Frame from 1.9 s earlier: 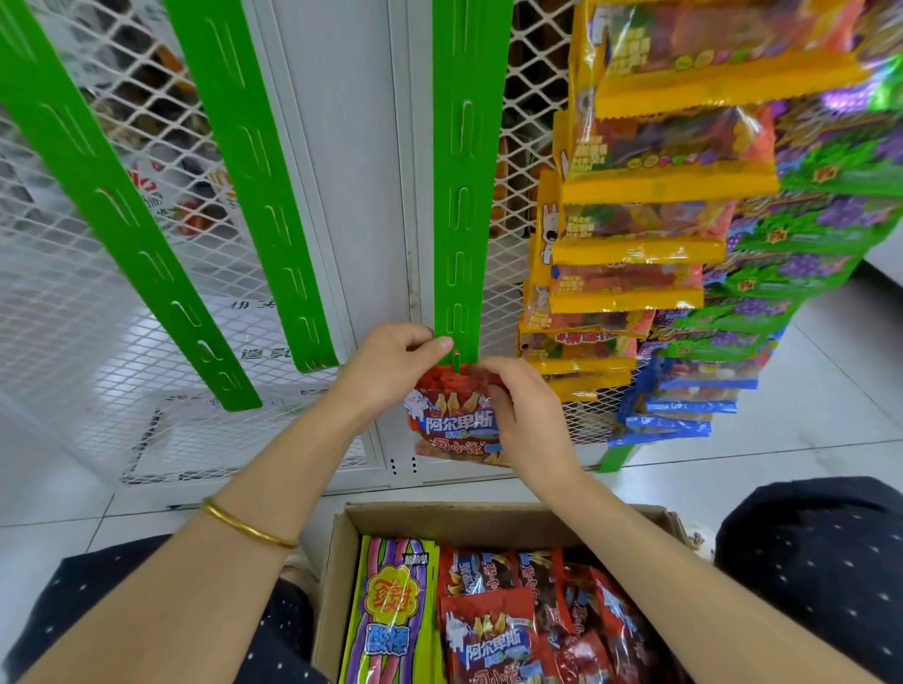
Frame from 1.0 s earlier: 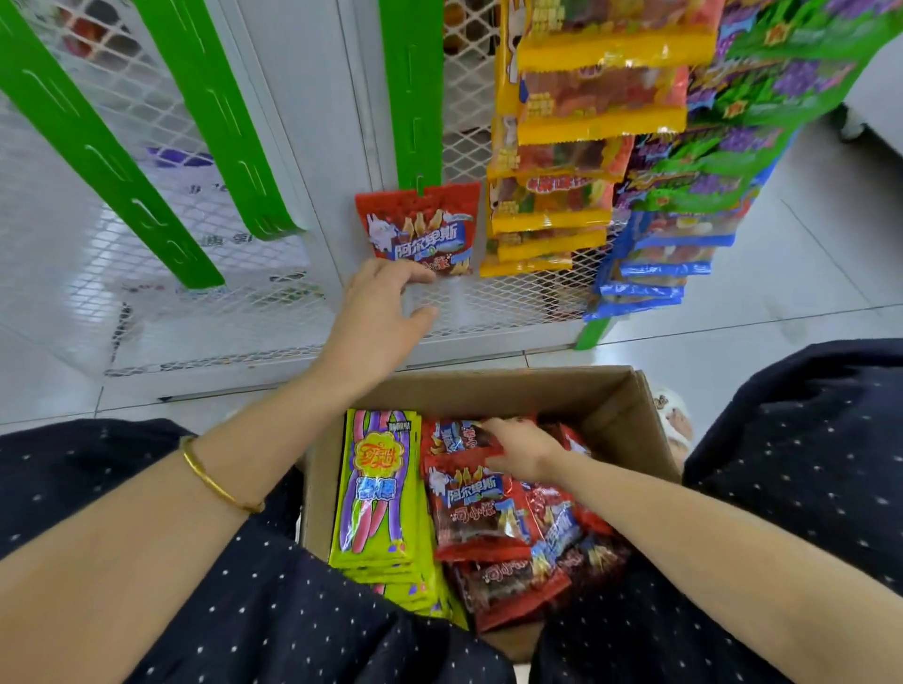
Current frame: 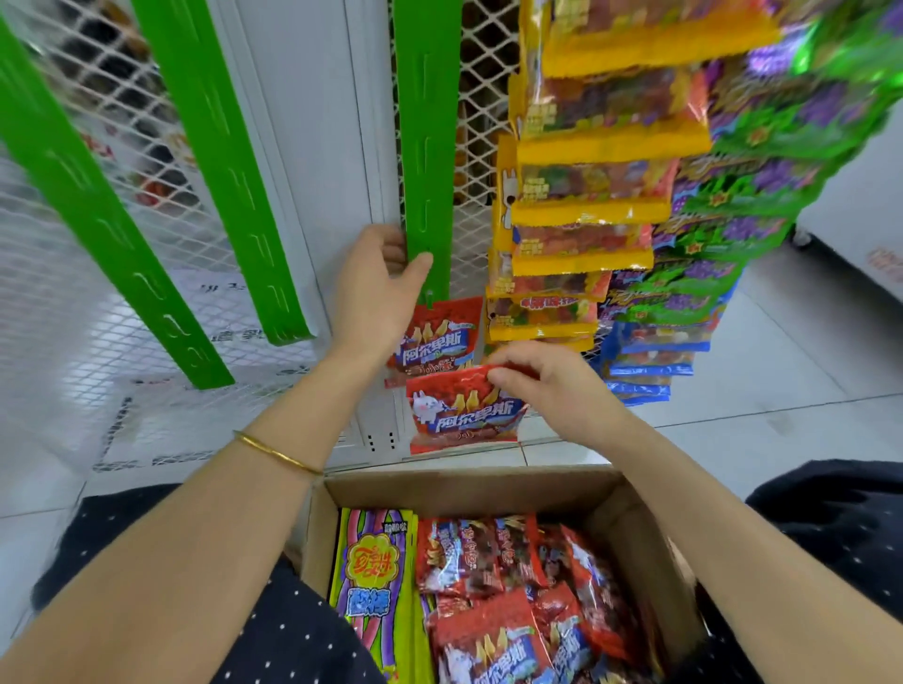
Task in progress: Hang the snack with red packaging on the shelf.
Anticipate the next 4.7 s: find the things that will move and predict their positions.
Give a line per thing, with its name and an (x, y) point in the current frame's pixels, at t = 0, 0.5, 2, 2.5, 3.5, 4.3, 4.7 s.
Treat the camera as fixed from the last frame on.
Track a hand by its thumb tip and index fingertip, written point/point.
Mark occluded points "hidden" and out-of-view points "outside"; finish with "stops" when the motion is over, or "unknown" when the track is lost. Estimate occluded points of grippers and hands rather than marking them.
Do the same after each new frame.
red candy packet: (464, 409) (432, 336) (411, 340) (411, 340) (411, 340) hidden hidden
red candy packet: (494, 649) (494, 649) (502, 682) (489, 483) (420, 287) (414, 303) (409, 296)
left hand: (427, 246)/(413, 235) (434, 236)/(425, 267) (460, 419)/(463, 394) (464, 476)/(458, 468) (443, 183)/(422, 221) (393, 256)/(391, 232) (377, 253)/(364, 219)
right hand: (486, 370)/(477, 379) (448, 262)/(460, 269) (500, 613)/(502, 590) (488, 462)/(492, 466) (450, 209)/(457, 216) (457, 245)/(466, 253) (480, 326)/(495, 274)

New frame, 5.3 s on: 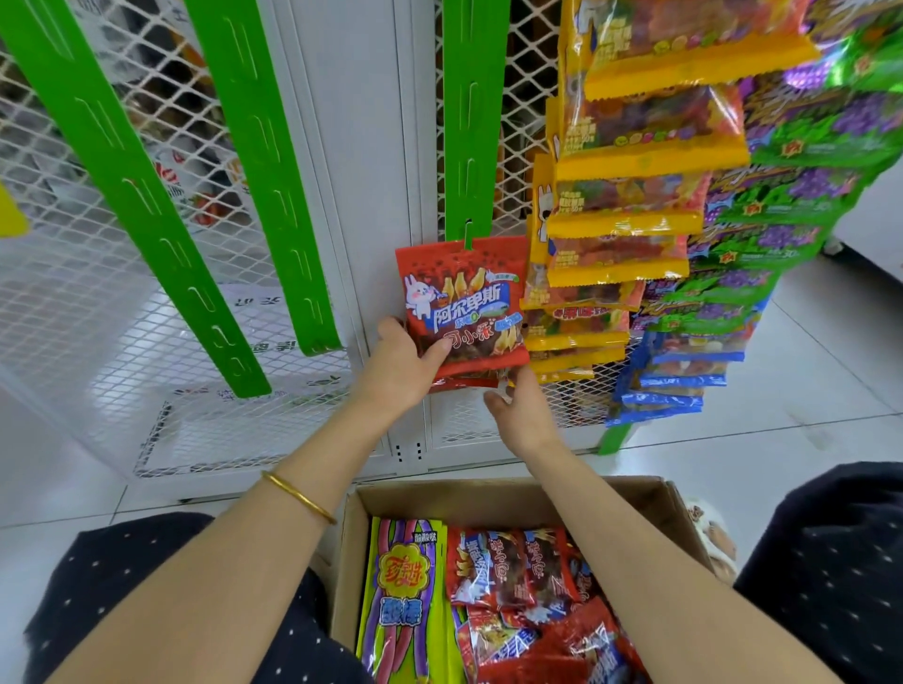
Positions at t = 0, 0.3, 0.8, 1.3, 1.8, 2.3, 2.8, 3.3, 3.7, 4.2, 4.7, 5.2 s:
red candy packet: (466, 306) (468, 303) (474, 304) (471, 301) (471, 303) (468, 333) stops
red candy packet: (636, 595) (636, 595) (636, 595) (636, 595) (636, 595) (636, 595) (658, 613) (546, 505) (496, 455) (454, 249) (448, 226) (450, 243)
left hand: (446, 335)/(408, 326) (443, 335)/(416, 333) (443, 338)/(423, 334) (439, 337)/(426, 337) (438, 347)/(427, 351) (495, 481)/(466, 497) (536, 487)/(513, 488) (509, 436)/(510, 441) (480, 363)/(481, 372) (471, 124)/(461, 146) (464, 111)/(457, 148) (465, 114)/(462, 149)
right hand: (487, 388)/(500, 360) (474, 390)/(501, 353) (517, 380)/(537, 349) (523, 352)/(512, 359) (520, 356)/(512, 366) (596, 529)/(597, 516) (618, 561)/(622, 566) (548, 487)/(526, 476) (521, 372)/(516, 373) (489, 185)/(483, 196) (483, 125)/(500, 135) (490, 166)/(493, 159)

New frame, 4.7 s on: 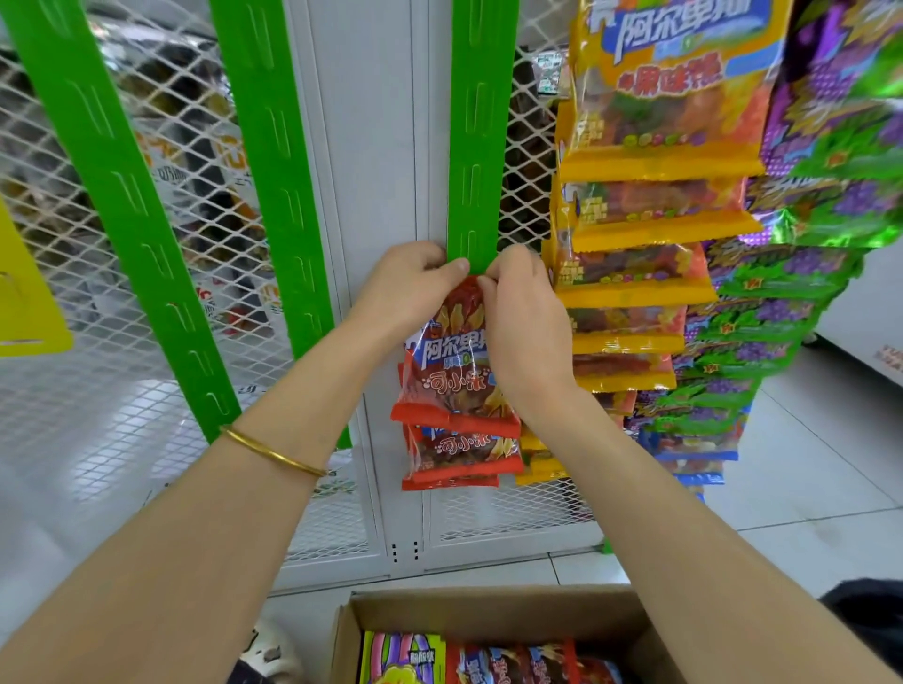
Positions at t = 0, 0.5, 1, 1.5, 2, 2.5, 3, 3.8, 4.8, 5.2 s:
red candy packet: (459, 357) (459, 367) (458, 378) (461, 384) (462, 386) (467, 388) (455, 386) (471, 406) stops
red candy packet: hidden hidden hidden hidden hidden hidden hidden hidden outside (594, 648)
left hand: (471, 252)/(465, 283) (472, 254)/(469, 282) (444, 300)/(456, 299) (424, 351)/(418, 351) (425, 359)/(422, 368) (424, 356)/(416, 355) (416, 401)/(396, 403) (432, 442)/(411, 440) (526, 618)/(506, 572) (536, 571)/(529, 569)
right hand: (487, 264)/(500, 270) (492, 292)/(494, 287) (502, 309)/(492, 298) (492, 455)/(505, 439) (419, 418)/(406, 419) (425, 457)/(445, 459) (498, 457)/(510, 452) (495, 479)/(491, 460) outside (589, 567)/(589, 566)

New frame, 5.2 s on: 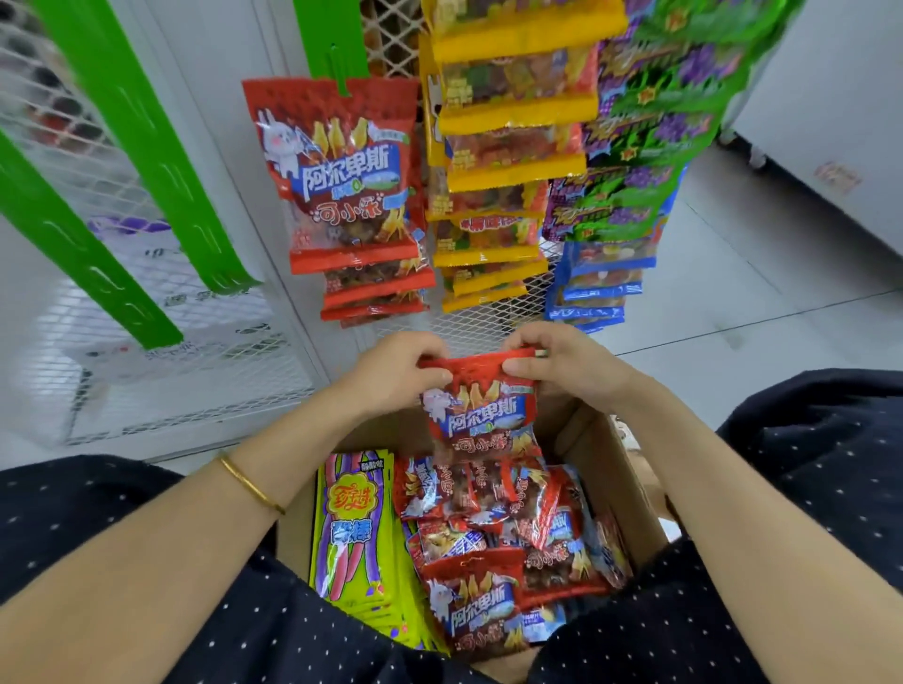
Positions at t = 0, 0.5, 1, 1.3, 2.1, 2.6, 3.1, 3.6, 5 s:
red candy packet: (481, 409) (403, 232) (324, 90) (322, 60) (326, 114) (324, 114) (334, 115) (353, 103) (354, 107)
left hand: (451, 373)/(447, 374) outside outside outside outside outside outside (318, 121)/(220, 44) (292, 91)/(270, 75)
right hand: (498, 363)/(498, 362) (389, 156)/(384, 166) outside outside (377, 19)/(372, 2) (383, 35)/(379, 1) (404, 80)/outside (433, 185)/(435, 111) (437, 203)/(444, 169)

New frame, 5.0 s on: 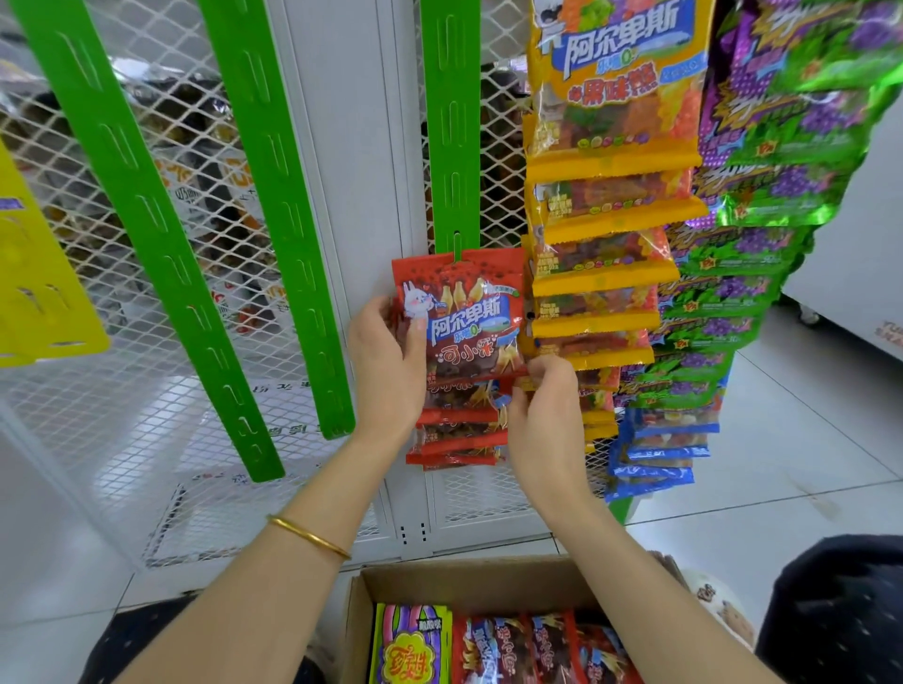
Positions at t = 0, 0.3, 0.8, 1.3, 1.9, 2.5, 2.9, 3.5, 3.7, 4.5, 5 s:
left hand: (421, 309)/(404, 295) (420, 332)/(413, 341) (456, 331)/(419, 341) (412, 250)/(410, 237) (436, 207)/(434, 224) (434, 213)/(436, 228) (432, 221)/(434, 229) (423, 272)/(405, 251) (438, 243)/(429, 245) (430, 244)/(414, 244) (426, 315)/(368, 295)
right hand: (520, 384)/(527, 358) (520, 418)/(525, 393) (517, 395)/(528, 366) (485, 349)/(491, 358) (477, 344)/(479, 349) (477, 352)/(474, 359) (478, 357)/(475, 370) (525, 354)/(507, 366) (528, 349)/(504, 356) (497, 373)/(489, 372) (505, 389)/(504, 389)

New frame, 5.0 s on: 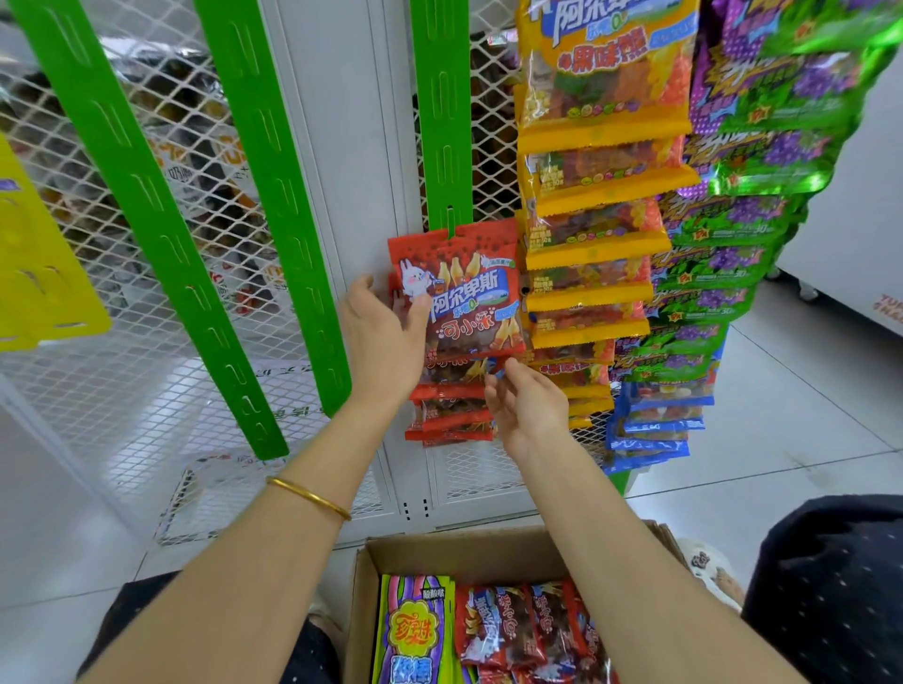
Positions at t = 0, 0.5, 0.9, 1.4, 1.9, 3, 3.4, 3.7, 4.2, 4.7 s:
red candy packet: (460, 292) (464, 289) (468, 287) (464, 291) (463, 292) (469, 316) (469, 316) (469, 316) (469, 316) hidden
red candy packet: (498, 625) (498, 625) (498, 625) (498, 625) (498, 625) (498, 625) (503, 594) (514, 572) (511, 520) (479, 268)
left hand: (422, 291)/(364, 273) (443, 312)/(404, 316) (449, 319)/(410, 317) (444, 312)/(419, 317) (442, 321)/(411, 317) (482, 540)/(465, 508) (463, 542)/(447, 528) (491, 558)/(475, 563) (491, 469)/(512, 457) (428, 113)/(406, 103)
right hand: (501, 363)/(500, 364) (490, 385)/(495, 357) (500, 378)/(521, 342) (507, 355)/(522, 347) (510, 349)/(513, 352) (523, 627)/(542, 610) (520, 607)/(529, 618) (538, 581)/(548, 583) (548, 468)/(549, 414) (491, 201)/(483, 204)

